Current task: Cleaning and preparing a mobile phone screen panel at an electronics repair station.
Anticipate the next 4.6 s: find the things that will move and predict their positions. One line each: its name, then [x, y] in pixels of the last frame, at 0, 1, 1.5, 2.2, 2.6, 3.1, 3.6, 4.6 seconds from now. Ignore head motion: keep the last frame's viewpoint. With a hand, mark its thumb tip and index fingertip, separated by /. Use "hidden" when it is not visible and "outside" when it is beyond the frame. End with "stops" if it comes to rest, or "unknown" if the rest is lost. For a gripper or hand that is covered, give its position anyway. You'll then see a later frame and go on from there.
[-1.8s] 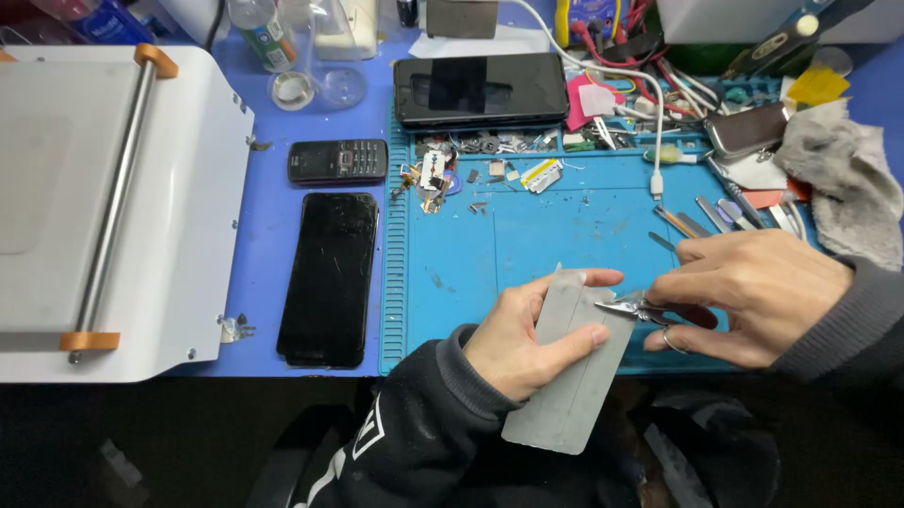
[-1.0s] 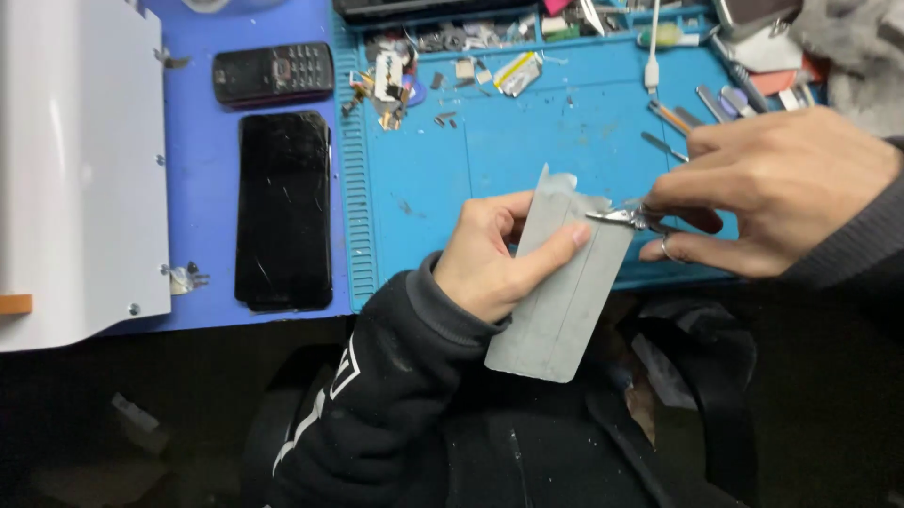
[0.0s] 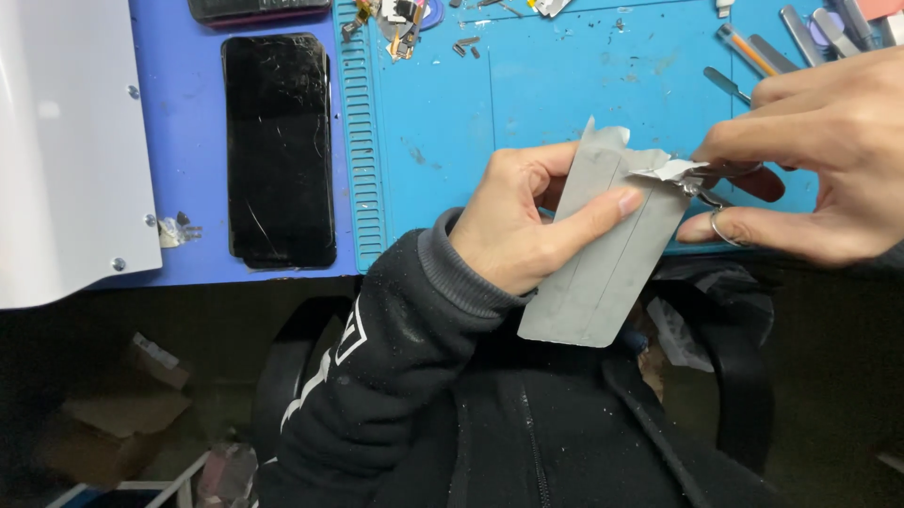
grey phone screen backing panel: [600, 243] [596, 252] [599, 246] [599, 246] [596, 250] [597, 251] [589, 264] [601, 282]
small silver scissors: [688, 185] [680, 194] [679, 189] [673, 186] [670, 188] [666, 189] [666, 194] [706, 196]
crumpled silver strip of backing: [646, 159] [645, 170] [641, 166] [639, 163] [643, 160] [641, 158] [642, 167] [679, 174]
left hand: [630, 202]/[644, 173] [632, 215]/[645, 195] [631, 215]/[645, 192] [628, 213]/[642, 194] [632, 218]/[647, 195] [631, 220]/[651, 196] [632, 228]/[654, 198] [649, 234]/[673, 191]
right hand: [707, 236]/[703, 183] [700, 241]/[684, 193] [698, 243]/[681, 187] [684, 244]/[682, 185] [679, 237]/[690, 178] [661, 239]/[688, 175] [679, 245]/[700, 179] [714, 251]/[734, 188]

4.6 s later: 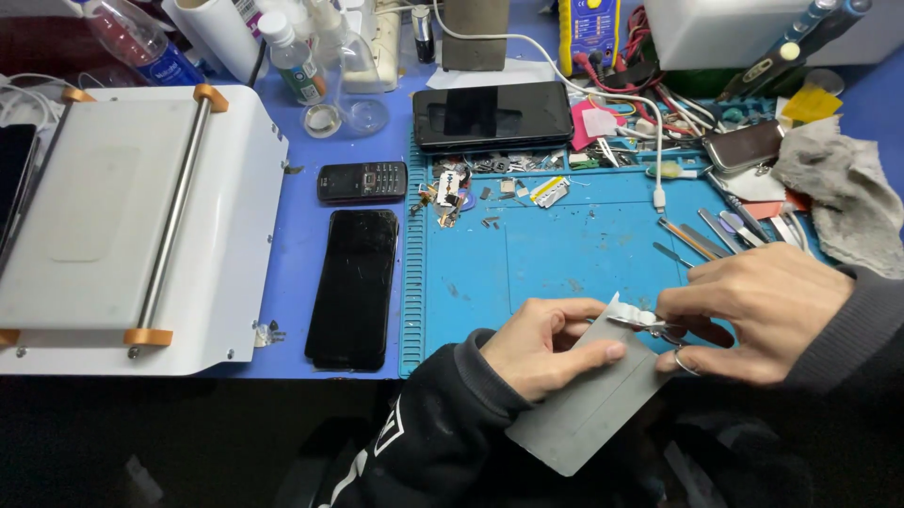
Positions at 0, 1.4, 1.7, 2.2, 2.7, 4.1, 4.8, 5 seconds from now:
grey phone screen backing panel: [590, 392] [597, 396] [594, 397] [598, 412] [598, 417] [577, 323] stops
small silver scissors: [660, 330] [683, 342] [681, 339] [698, 364] [689, 373] [651, 326] [653, 298] [651, 297]
crumpled silver strip of backing: [633, 312] [654, 320] [653, 322] [661, 343] [656, 359] [642, 323] hidden hidden
left hand: [618, 352]/[634, 325] [615, 354]/[629, 330] [611, 357]/[626, 332] [612, 375]/[625, 353] [613, 385]/[623, 361] [647, 333]/[645, 297] [563, 288]/[566, 265] [563, 286]/[564, 263]
right hand: [672, 370]/[680, 326] [688, 377]/[693, 333] [690, 375]/[692, 334] [710, 393]/[718, 358] [708, 406]/[711, 368] [653, 357]/[659, 320] [672, 334]/[670, 287] [674, 331]/[668, 285]

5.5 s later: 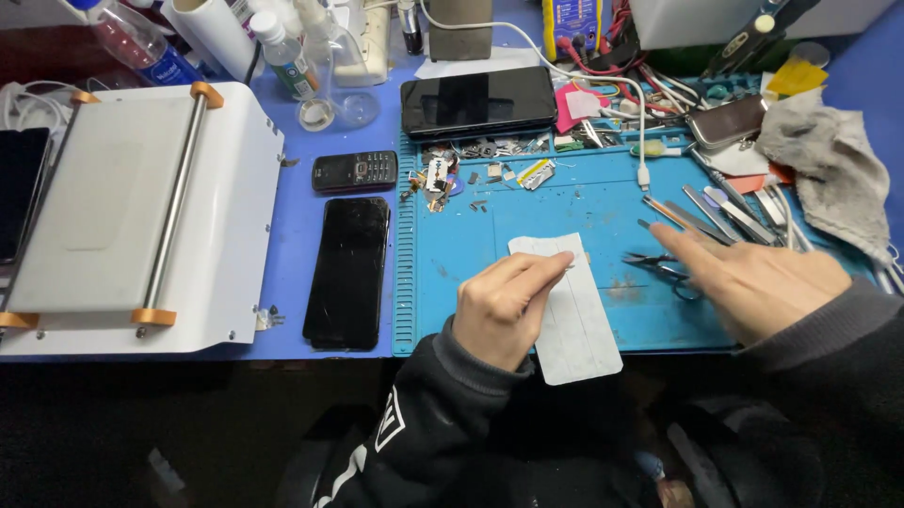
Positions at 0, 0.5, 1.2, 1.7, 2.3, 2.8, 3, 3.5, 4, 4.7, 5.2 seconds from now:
grey phone screen backing panel: [568, 309] [568, 309] [568, 309] [568, 309] [568, 309] [568, 309] [568, 309] [568, 309] [566, 328] [574, 335] [544, 376]
small silver scissors: [664, 268] [677, 276] [697, 288] stops
left hand: [549, 279]/[567, 256] [580, 329]/[610, 292] [640, 465]/[673, 447] [652, 500]/[669, 497] outside [650, 468]/[629, 466] [662, 449]/[646, 450] [613, 439]/[600, 411] [559, 396]/[592, 415] [557, 433]/[564, 431] [523, 369]/[538, 340]
right hand: [717, 291]/[665, 222] [637, 305]/[634, 287] [698, 417]/[687, 401] [697, 485]/[687, 454] [725, 454]/[711, 454] [877, 472]/[869, 485] [861, 457]/[864, 462] outside [709, 436]/[693, 423] [630, 378]/[627, 352] [637, 432]/[625, 405]

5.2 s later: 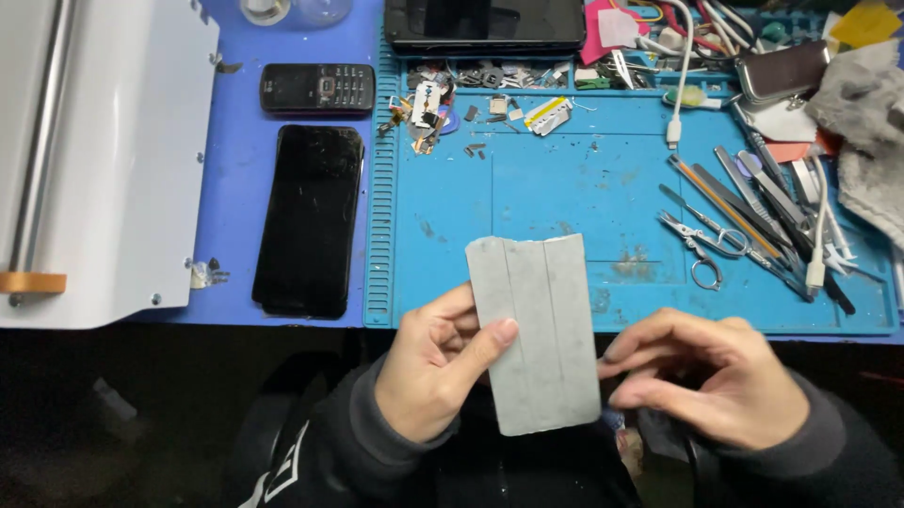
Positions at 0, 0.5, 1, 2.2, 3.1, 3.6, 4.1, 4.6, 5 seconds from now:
grey phone screen backing panel: [535, 334] [576, 280] [621, 263] [621, 242] [555, 263] [579, 269] [568, 255] [602, 237] [586, 249]
small camera lens cover plate: hidden hidden hidden hidden [771, 212] [721, 269] [663, 259] [680, 189] [661, 238]
left hand: [510, 325]/[528, 289] [539, 260]/[553, 238] [518, 264]/[530, 218] [589, 367]/[612, 318] [540, 351]/[560, 340] [560, 357]/[573, 342] [578, 347]/[595, 316] [539, 295]/[567, 261] [572, 324]/[597, 298]
right hand: [628, 392]/[617, 362] [791, 200]/[810, 170] [892, 218]/outside [778, 242]/[777, 207] [788, 244]/[782, 213] [709, 283]/[701, 249] [672, 264]/[687, 232] [707, 202]/[707, 195] [682, 240]/[689, 225]

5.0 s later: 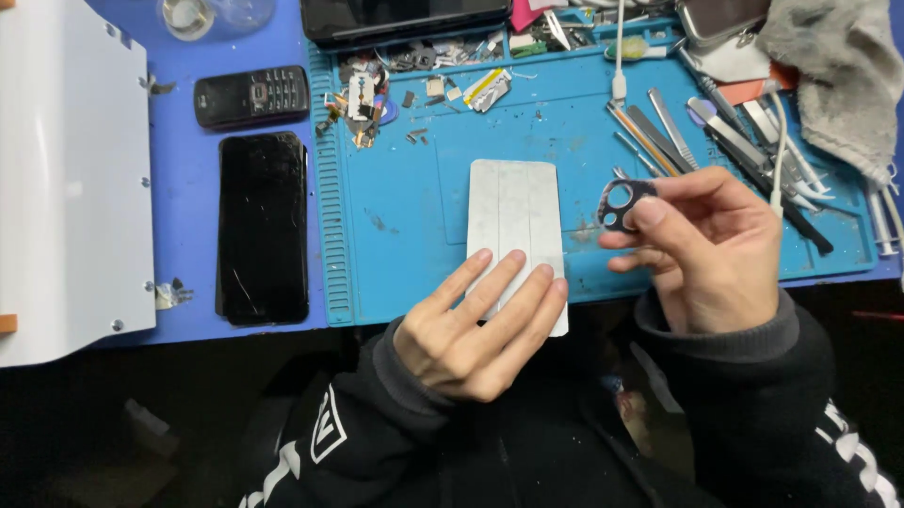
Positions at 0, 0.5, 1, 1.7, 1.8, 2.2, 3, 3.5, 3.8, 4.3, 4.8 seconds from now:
small camera lens cover plate: [624, 206] [599, 242] [537, 248] [541, 197] [526, 245] [532, 207] [498, 261] [495, 237] [517, 167] [495, 205] [467, 245]
left hand: [531, 311]/[554, 282] [514, 318]/[534, 298] [516, 317]/[526, 300] [514, 321]/[522, 304] [513, 319]/[521, 302] [512, 327]/[523, 308] [514, 324]/[524, 307] [510, 326]/[521, 312] stops
right hand: [647, 206]/[653, 189] [630, 264]/[597, 241] [573, 266]/[540, 246] [577, 224]/[547, 199] [561, 273]/[533, 255] [561, 233]/[537, 216] [538, 285]/[504, 260] [544, 260]/[504, 234] [544, 194]/[529, 169] [534, 233]/[498, 206] [510, 265]/[472, 243]

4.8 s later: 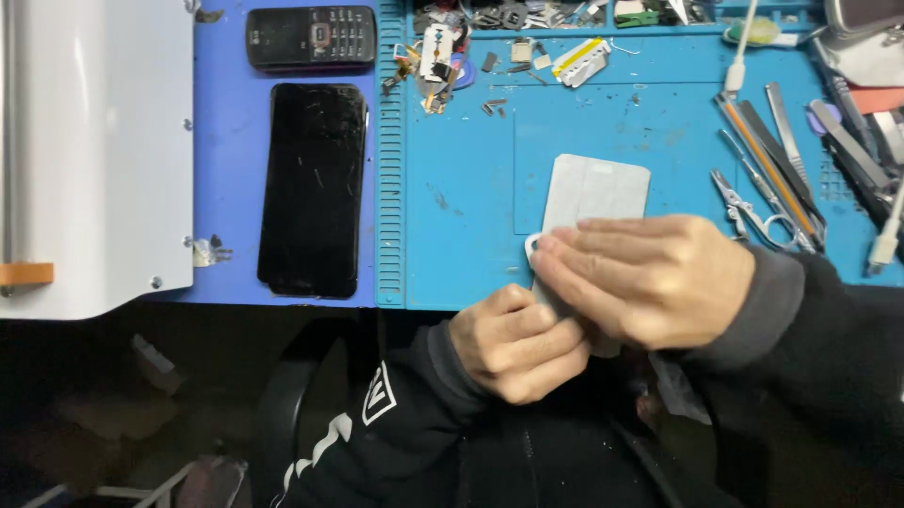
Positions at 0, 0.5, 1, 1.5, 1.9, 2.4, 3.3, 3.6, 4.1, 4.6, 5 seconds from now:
small camera lens cover plate: [537, 248] [531, 248] [551, 242] [563, 229] [586, 224] [588, 229] [630, 233] [592, 323] [605, 296] [597, 318] [597, 304]
left hand: [562, 340]/[585, 324] [562, 342]/[585, 323] [528, 339]/[543, 327] [524, 335]/[539, 323] [519, 341]/[534, 327] [531, 337]/[515, 343] [532, 332]/[520, 341] [534, 328]/[523, 336] stops
right hand: [582, 275]/[544, 246] [577, 279]/[540, 245] [594, 271]/[561, 242] [604, 261]/[569, 233] [621, 261]/[591, 230] [621, 266]/[594, 232] [658, 269]/[637, 238] [632, 362]/[606, 329] [644, 340]/[612, 311] [632, 362]/[604, 321] [631, 343]/[605, 313]

